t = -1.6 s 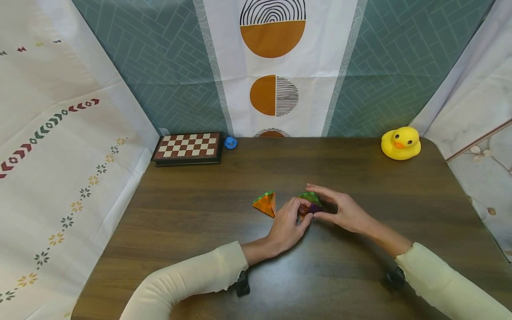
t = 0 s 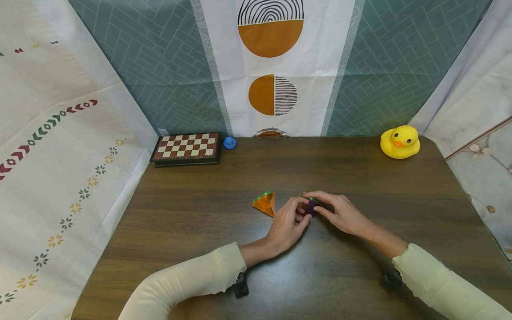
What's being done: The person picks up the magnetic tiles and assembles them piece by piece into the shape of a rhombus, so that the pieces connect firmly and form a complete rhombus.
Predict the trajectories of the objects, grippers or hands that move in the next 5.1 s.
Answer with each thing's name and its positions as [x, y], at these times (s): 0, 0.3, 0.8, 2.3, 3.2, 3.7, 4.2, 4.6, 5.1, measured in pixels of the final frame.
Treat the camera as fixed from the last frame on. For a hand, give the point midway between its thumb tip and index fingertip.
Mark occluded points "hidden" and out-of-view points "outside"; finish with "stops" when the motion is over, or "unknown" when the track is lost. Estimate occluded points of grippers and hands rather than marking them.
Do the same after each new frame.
orange and green magnetic tile pyramid: [266, 204] [266, 204] [266, 204] [269, 205] [276, 207] stops
purple and green magnetic tile pyramid: [310, 206] [308, 207] [308, 207] [305, 207] [299, 207] stops
left hand: [307, 210] [301, 210] [279, 199] [269, 203] [277, 205] stops

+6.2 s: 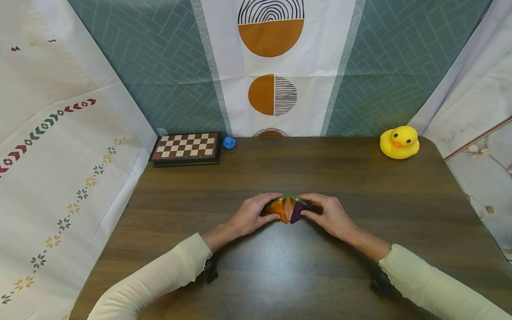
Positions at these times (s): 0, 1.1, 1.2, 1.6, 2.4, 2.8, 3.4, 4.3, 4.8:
right hand: [297, 207] [293, 205] [292, 205] [291, 205] [289, 207] stops

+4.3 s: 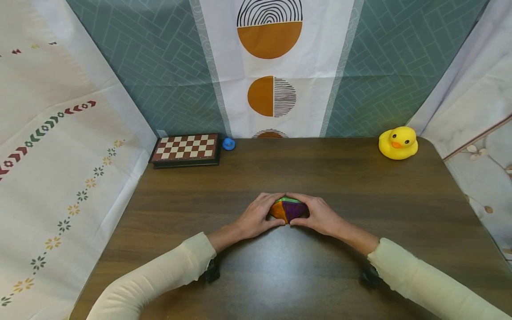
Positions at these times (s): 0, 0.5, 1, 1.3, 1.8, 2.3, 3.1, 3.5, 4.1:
left hand: [283, 209] [284, 209] [283, 209] [283, 208] [283, 208] [275, 207] [267, 209] stops
right hand: [286, 209] [285, 209] [283, 209] [283, 208] [286, 207] [299, 206] [303, 205] stops

